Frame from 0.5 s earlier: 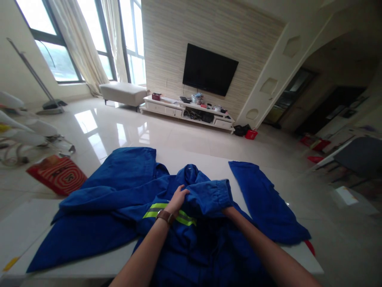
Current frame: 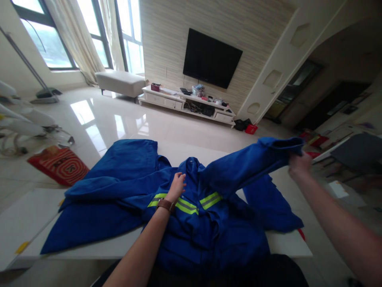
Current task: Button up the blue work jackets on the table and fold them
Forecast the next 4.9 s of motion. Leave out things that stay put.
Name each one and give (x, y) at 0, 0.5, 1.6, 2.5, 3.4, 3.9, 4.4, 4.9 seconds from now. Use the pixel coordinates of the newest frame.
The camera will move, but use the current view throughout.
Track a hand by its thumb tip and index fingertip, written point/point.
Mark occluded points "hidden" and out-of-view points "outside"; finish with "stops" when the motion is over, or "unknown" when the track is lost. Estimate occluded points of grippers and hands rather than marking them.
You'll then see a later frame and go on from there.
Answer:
blue work jacket with yellow reflective stripes: (200, 217) (207, 213) (213, 195) (217, 218) (216, 217) (222, 222) (226, 239) (226, 239)
left hand: (184, 174)/(183, 173) (196, 206)/(195, 200) (178, 126)/(170, 121) unknown

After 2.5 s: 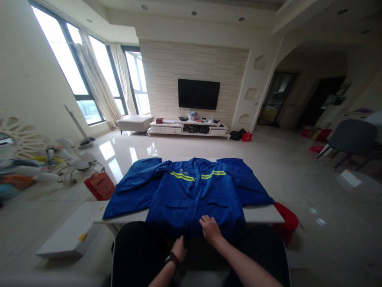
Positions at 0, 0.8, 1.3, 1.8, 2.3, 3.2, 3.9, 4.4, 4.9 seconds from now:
right hand: (206, 229)/(198, 223) (268, 238)/(266, 228) (262, 254)/(263, 240) stops

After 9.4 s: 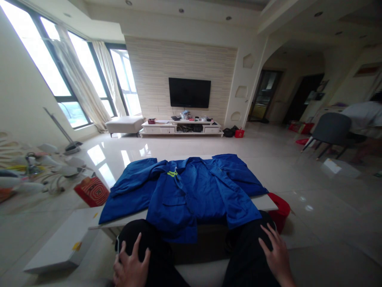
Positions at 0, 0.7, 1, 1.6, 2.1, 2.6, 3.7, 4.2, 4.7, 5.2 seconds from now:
left hand: (145, 247)/(138, 235) (145, 247)/(138, 235) (145, 246)/(138, 235) (145, 247)/(138, 235) (183, 247)/(192, 231) unknown

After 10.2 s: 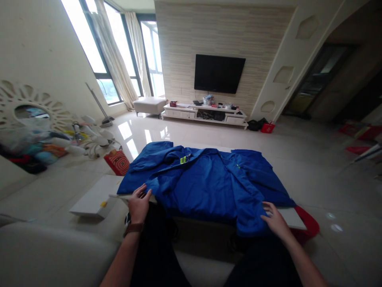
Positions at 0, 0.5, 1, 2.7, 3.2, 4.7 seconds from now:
left hand: (151, 189)/(148, 186) (206, 226)/(211, 224) (207, 192)/(207, 191) unknown
right hand: (261, 213)/(261, 203) (221, 212)/(221, 208) (214, 186)/(217, 187) (221, 223)/(225, 220) (212, 229)/(214, 227) (210, 231)/(210, 230)

